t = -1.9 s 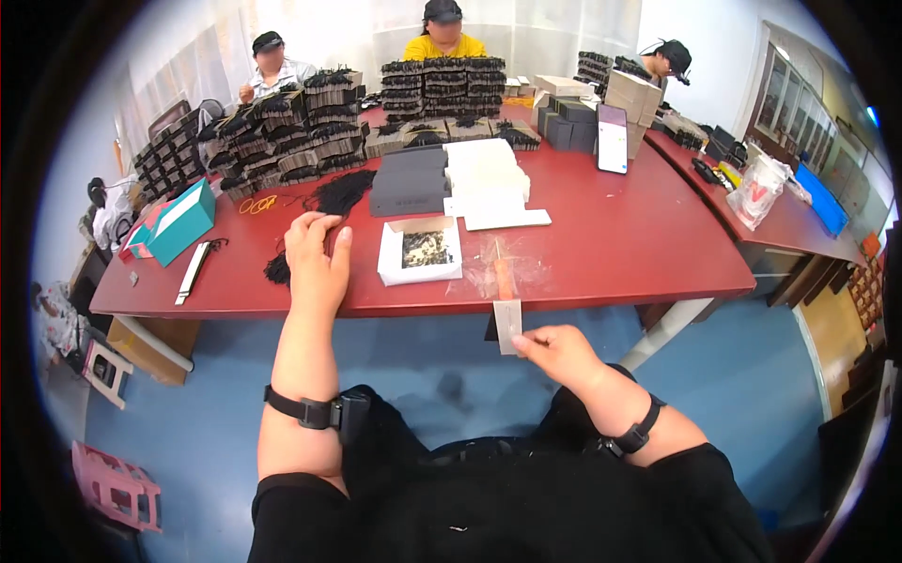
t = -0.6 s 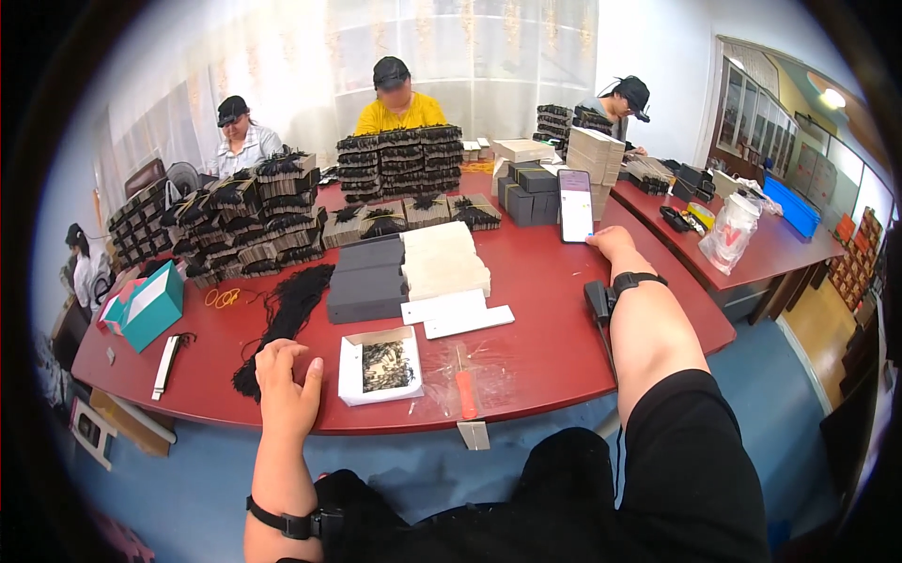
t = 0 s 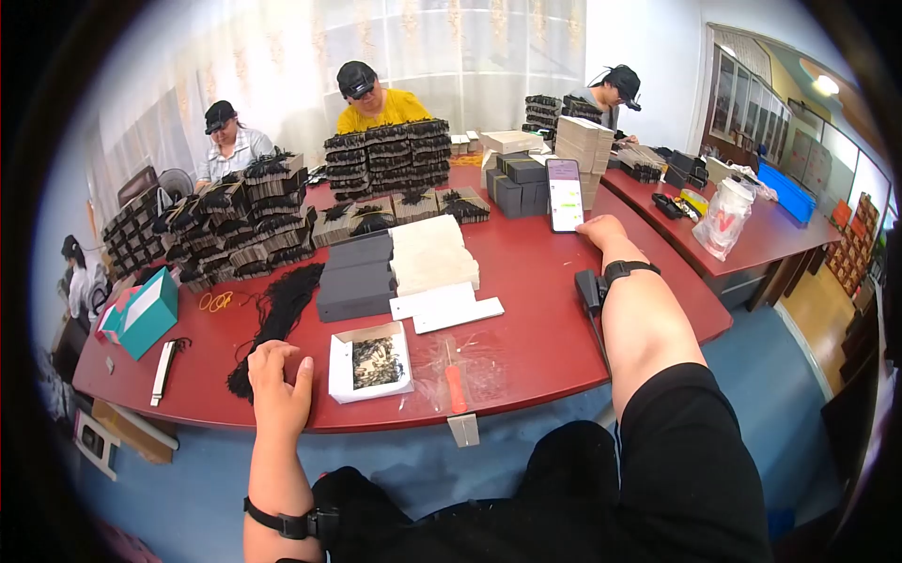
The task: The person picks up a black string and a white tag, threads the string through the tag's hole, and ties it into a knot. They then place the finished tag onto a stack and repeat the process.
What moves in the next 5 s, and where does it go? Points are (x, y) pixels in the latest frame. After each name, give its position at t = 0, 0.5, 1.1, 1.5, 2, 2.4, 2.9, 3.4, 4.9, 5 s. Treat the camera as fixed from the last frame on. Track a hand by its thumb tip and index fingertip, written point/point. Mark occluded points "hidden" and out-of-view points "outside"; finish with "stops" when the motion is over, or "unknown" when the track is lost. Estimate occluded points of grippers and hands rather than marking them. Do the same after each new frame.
black string: hidden hidden hidden hidden hidden (392, 464) (474, 356) (453, 361) (443, 437) (444, 437)
left hand: (305, 366)/(295, 356) (305, 367)/(294, 356) (305, 388)/(294, 395) (272, 399)/(263, 397) (273, 411)/(269, 410) (380, 471)/(375, 466) (363, 367)/(360, 354) (350, 365)/(360, 354) (435, 437)/(417, 420) (433, 438)/(415, 422)
right hand: (576, 229)/(584, 229) (577, 228)/(584, 232) (571, 273)/(578, 277) (556, 310)/(550, 313) (531, 346)/(525, 331) (405, 476)/(392, 451) (475, 353)/(467, 353) (469, 362)/(462, 364) (450, 449)/(456, 447) (450, 448)/(457, 445)

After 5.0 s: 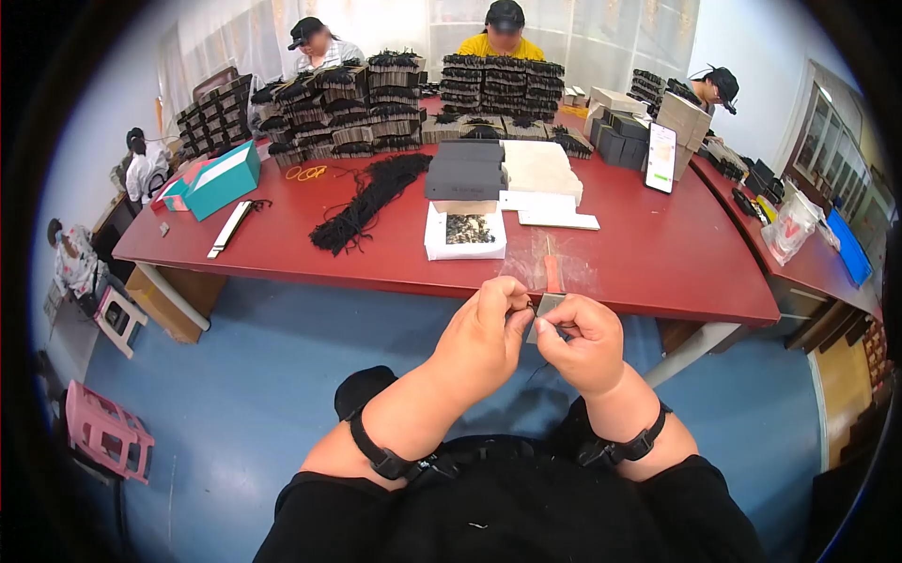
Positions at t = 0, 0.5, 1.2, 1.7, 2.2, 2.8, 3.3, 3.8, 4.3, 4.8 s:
black string: (534, 314) (534, 314) (528, 306) (582, 290) (546, 358) (544, 350) (558, 350) (539, 324) (537, 290) (549, 307)
left hand: (520, 316)/(514, 290) (518, 316)/(503, 297) (525, 319)/(520, 302) (501, 312)/(501, 321) (536, 331)/(545, 307) (527, 330)/(522, 331) (528, 319)/(526, 318) (528, 326)/(530, 312) (548, 281)/(542, 273) (545, 318)/(548, 301)
right hand: (537, 327)/(545, 324) (538, 327)/(548, 325) (533, 317)/(536, 303) (658, 259)/(650, 253) (561, 299)/(553, 296) (533, 337)/(530, 333) (548, 324)/(544, 326) (547, 330)/(557, 321) (546, 296)/(538, 280) (568, 305)/(565, 304)

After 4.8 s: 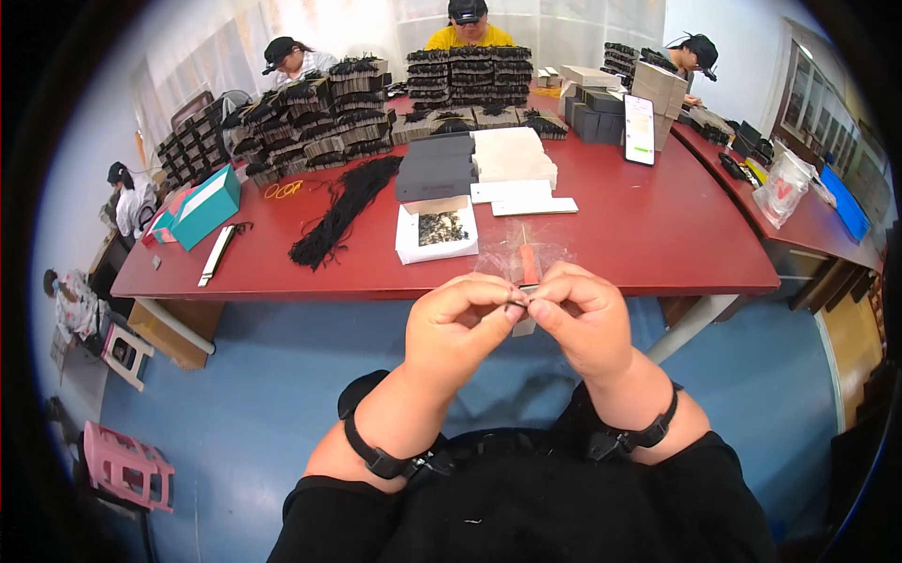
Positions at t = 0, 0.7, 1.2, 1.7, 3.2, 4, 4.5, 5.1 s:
white paper tag: (524, 315) (524, 315) (524, 315) (524, 315) (529, 339) (483, 383) (507, 391) (482, 385)
black string: (519, 303) (520, 287) (532, 307) (529, 303) (502, 341) (502, 357) (515, 335) (540, 323)
left hand: (518, 314)/(516, 296) (514, 305)/(512, 299) (514, 323)/(506, 302) (476, 300)/(476, 303) (460, 372)/(455, 374) (463, 356)/(460, 360) (486, 337)/(479, 337) (513, 366)/(516, 374)
right hand: (539, 299)/(536, 297) (526, 300)/(528, 295) (524, 302)/(519, 303) (541, 317)/(534, 301) (525, 340)/(538, 346) (552, 324)/(547, 337) (508, 345)/(497, 336) (535, 322)/(534, 312)

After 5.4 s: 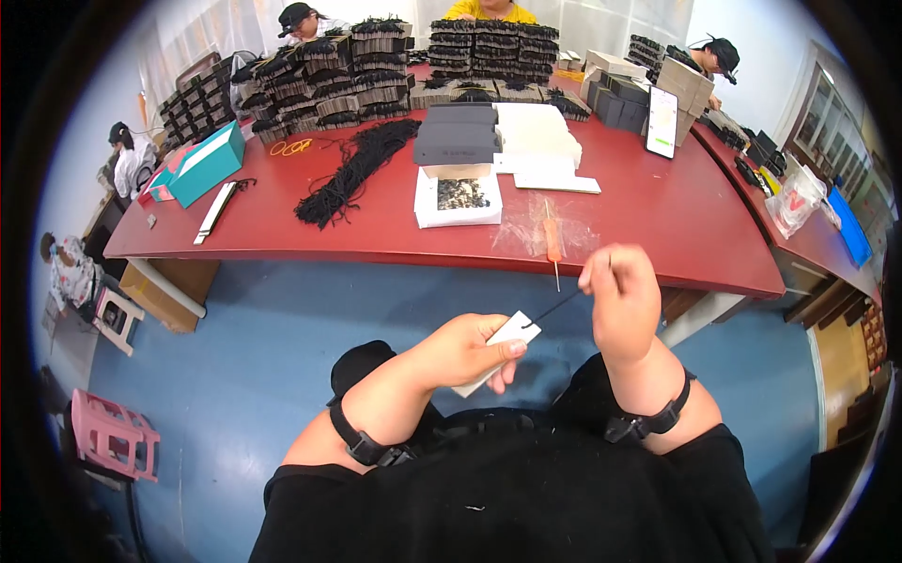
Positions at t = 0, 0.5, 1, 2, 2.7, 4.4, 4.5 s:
white paper tag: (495, 355) (307, 153) (232, 202) stops
black string: (555, 305) (406, 235) (256, 171) stops
white paper tag: (557, 182) (557, 182) (556, 185) (607, 191) (645, 211) (553, 286) (553, 286)
left hand: (523, 344)/(516, 354) (307, 169)/(298, 167) (397, 198)/(391, 191) (411, 175)/(415, 158) (549, 300)/(551, 275) (347, 223)/(344, 219) (344, 224)/(341, 218)
right hand: (590, 271)/(593, 271) (602, 214)/(602, 190) (577, 201)/(578, 181) (614, 214)/(619, 200) (639, 231)/(645, 223) (625, 293)/(613, 302) (629, 292)/(616, 301)

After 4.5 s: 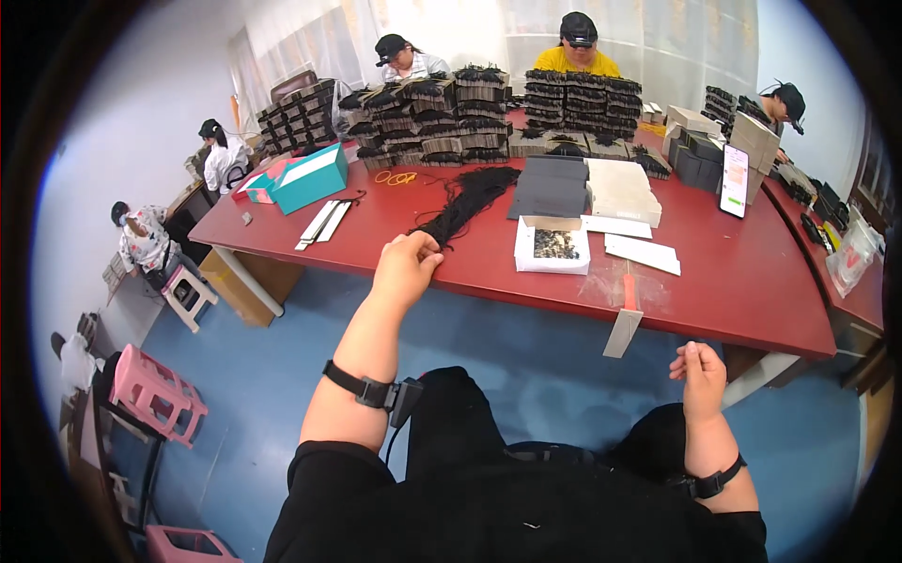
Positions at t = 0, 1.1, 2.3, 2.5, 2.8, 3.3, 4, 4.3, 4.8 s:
black string: (430, 236) (448, 304) (687, 258) (682, 267) (683, 264) (624, 313) (619, 313) (646, 346) (628, 299)
left hand: (438, 257)/(436, 252) (440, 321)/(435, 314) (511, 242)/(511, 231) (532, 257)/(536, 245) (544, 247)/(541, 239) (601, 303)/(586, 290) (609, 326)/(594, 320) (639, 371)/(641, 369) (548, 312)/(548, 309)
right hand: (688, 343)/(676, 352) (674, 338)/(660, 309) (696, 262)/(692, 266) (688, 266)/(685, 267) (689, 269)/(686, 270) (625, 329)/(633, 331) (616, 322)/(616, 311) (667, 287)/(657, 282) (706, 286)/(701, 289)

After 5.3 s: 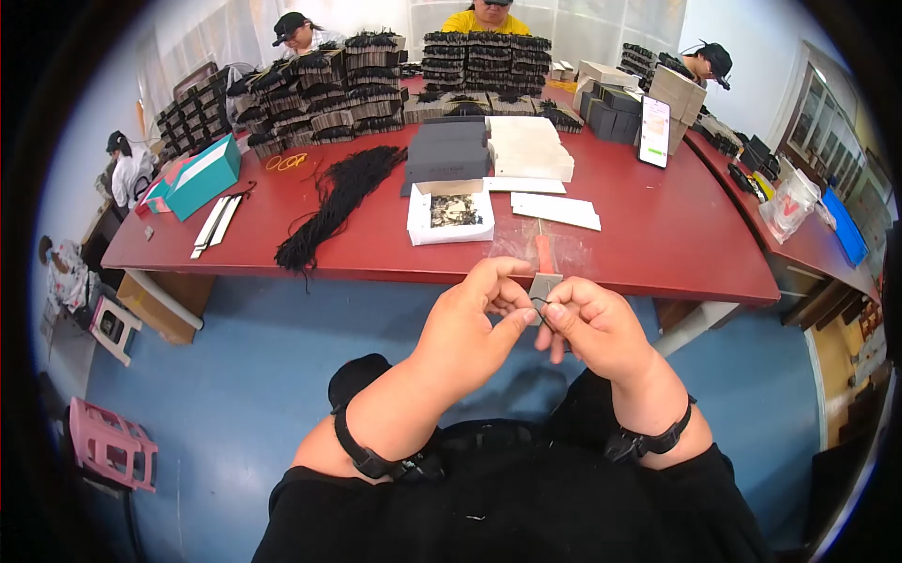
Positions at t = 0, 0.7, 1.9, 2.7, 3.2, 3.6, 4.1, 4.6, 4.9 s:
white paper tag: (541, 297) (541, 297) (541, 297) (541, 297) (541, 297) (541, 297) (541, 297) (541, 297) (537, 326)
black string: (541, 312) (537, 317) (531, 304) (539, 291) (521, 302) (492, 302) (531, 308) (506, 315) (506, 324)
left hand: (529, 312)/(533, 286) (516, 326)/(524, 290) (532, 313)/(530, 299) (522, 299)/(502, 282) (518, 319)/(510, 313) (470, 290)/(464, 294) (476, 301)/(472, 307) (455, 323)/(450, 327) (462, 330)/(453, 335)
right hand: (552, 305)/(547, 313) (558, 322)/(560, 324) (547, 310)/(546, 304) (552, 286)/(543, 292) (527, 310)/(520, 308) (518, 314)/(513, 310) (585, 309)/(596, 285) (547, 313)/(554, 301) (534, 325)/(527, 322)

